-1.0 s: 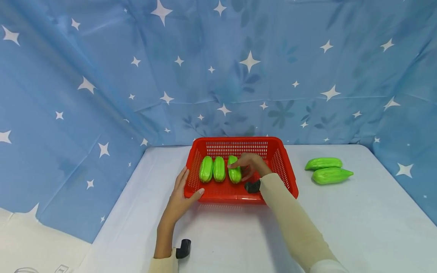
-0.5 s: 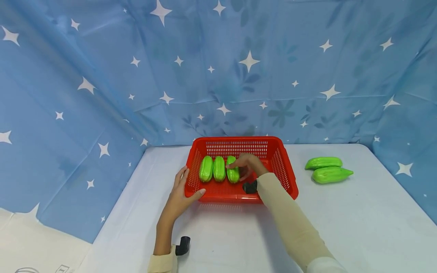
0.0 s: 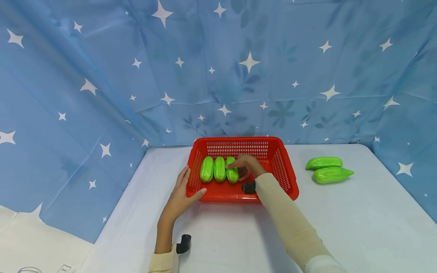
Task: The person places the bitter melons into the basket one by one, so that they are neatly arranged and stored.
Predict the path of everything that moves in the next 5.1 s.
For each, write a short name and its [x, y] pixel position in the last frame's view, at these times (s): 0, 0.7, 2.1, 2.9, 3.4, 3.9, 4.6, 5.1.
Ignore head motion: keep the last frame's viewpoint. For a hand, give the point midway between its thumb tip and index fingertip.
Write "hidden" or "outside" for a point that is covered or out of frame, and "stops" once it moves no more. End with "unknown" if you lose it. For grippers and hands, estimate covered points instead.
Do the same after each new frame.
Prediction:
right hand: [234, 166] [234, 167] [288, 144] [342, 163] [356, 174] [349, 175] [343, 175] [349, 178]

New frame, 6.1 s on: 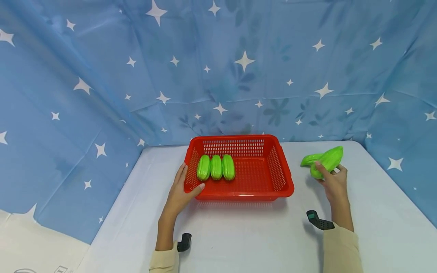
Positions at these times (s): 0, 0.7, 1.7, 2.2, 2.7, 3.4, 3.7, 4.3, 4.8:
green bitter melon: [328, 162] [325, 159] [303, 138] [277, 139] [258, 149] [247, 162] [243, 166] [241, 168] [240, 168]
right hand: [330, 162] [330, 155] [310, 136] [285, 135] [264, 139] [248, 153] [244, 158] stops

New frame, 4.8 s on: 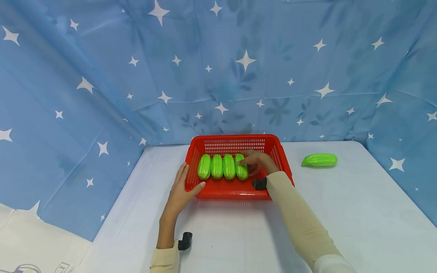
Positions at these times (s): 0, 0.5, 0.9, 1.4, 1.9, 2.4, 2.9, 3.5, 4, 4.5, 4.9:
right hand: [242, 159] [244, 160] [245, 161] [244, 162] [246, 161] [260, 149] [291, 133] [336, 148] [328, 157] stops

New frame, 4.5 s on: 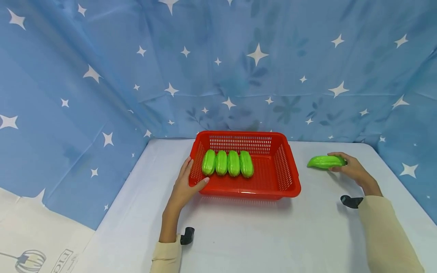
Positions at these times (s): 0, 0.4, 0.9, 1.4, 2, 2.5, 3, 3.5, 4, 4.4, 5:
green bitter melon: [327, 162] [329, 161] [332, 160] [339, 158] [342, 158] [338, 149] [324, 142] [312, 135] [294, 137] [278, 143] [267, 157]
right hand: [334, 161] [336, 162] [341, 160] [347, 158] [348, 157] [345, 146] [330, 139] [320, 131] [300, 131] [282, 137] [269, 152]

